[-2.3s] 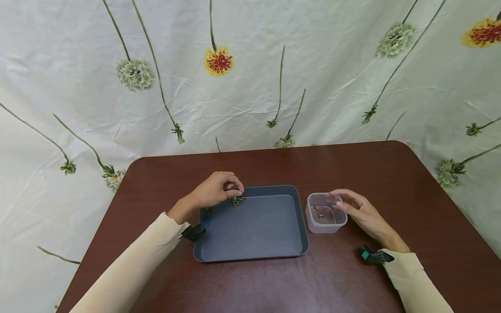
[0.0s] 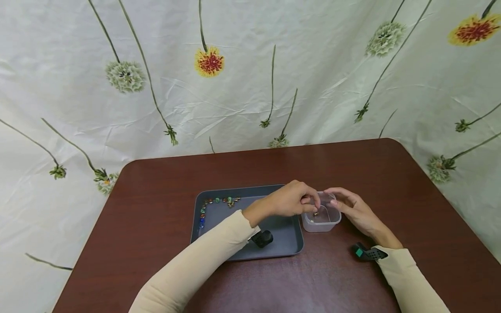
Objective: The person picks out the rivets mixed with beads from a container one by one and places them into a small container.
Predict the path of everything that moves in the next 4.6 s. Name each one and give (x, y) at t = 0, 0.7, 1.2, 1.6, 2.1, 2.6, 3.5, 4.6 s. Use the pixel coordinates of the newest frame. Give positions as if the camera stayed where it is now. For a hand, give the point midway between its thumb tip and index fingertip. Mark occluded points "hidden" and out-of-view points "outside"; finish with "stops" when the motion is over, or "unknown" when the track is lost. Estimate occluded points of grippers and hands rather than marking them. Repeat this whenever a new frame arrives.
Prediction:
left hand: (307, 209) (293, 205) (274, 204) (255, 201) (230, 202) (222, 206) (223, 207) (225, 203)

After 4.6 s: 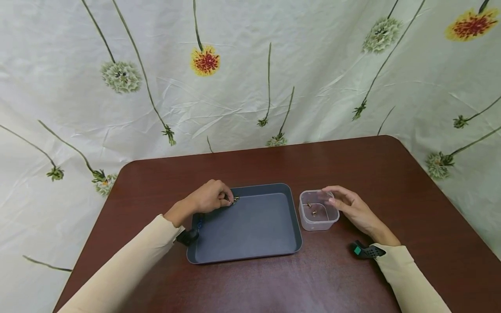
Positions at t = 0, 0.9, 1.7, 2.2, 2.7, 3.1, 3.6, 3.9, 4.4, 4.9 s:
small brass rivet: (232, 203) (248, 196) (282, 198) (306, 203) (310, 205) (310, 214) stops
left hand: (223, 202) (241, 196) (274, 197) (296, 202) (302, 205) (300, 204) (286, 198) (278, 198) (260, 197) (238, 197)

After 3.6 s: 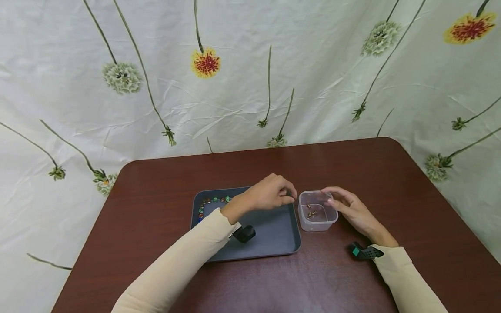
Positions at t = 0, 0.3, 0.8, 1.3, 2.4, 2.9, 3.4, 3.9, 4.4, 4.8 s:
small brass rivet: hidden hidden hidden hidden hidden hidden (233, 203) (233, 203) (238, 203) (246, 198)
left hand: (286, 199) (278, 199) (260, 198) (238, 197) (225, 202) (224, 203) (224, 204) (226, 202) (230, 200) (238, 197)

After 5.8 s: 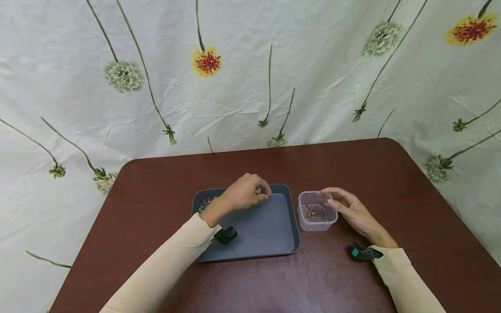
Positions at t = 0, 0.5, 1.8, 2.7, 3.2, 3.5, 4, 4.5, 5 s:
small brass rivet: (269, 197) (281, 196) (308, 206) (310, 207) (310, 213) stops
left hand: (260, 196) (272, 197) (299, 205) (301, 207) (297, 206) (292, 205) (275, 201) (255, 195) (235, 195)

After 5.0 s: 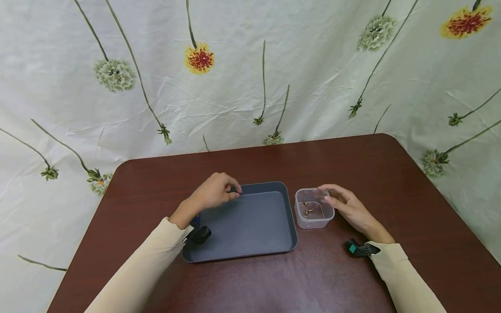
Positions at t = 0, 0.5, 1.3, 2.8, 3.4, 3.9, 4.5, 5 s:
small brass rivet: hidden (233, 197) (234, 198) (232, 197) (236, 196) (245, 194) (262, 192) (278, 193)
left hand: (231, 194) (226, 196) (227, 198) (224, 197) (228, 195) (238, 193) (254, 191) (270, 193)

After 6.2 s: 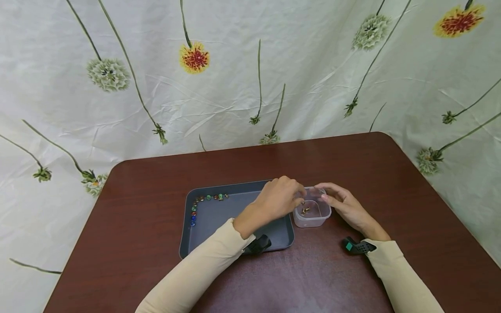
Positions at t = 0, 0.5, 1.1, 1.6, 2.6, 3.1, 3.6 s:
left hand: (295, 198) (287, 193) (272, 188) (253, 187) (221, 192) stops

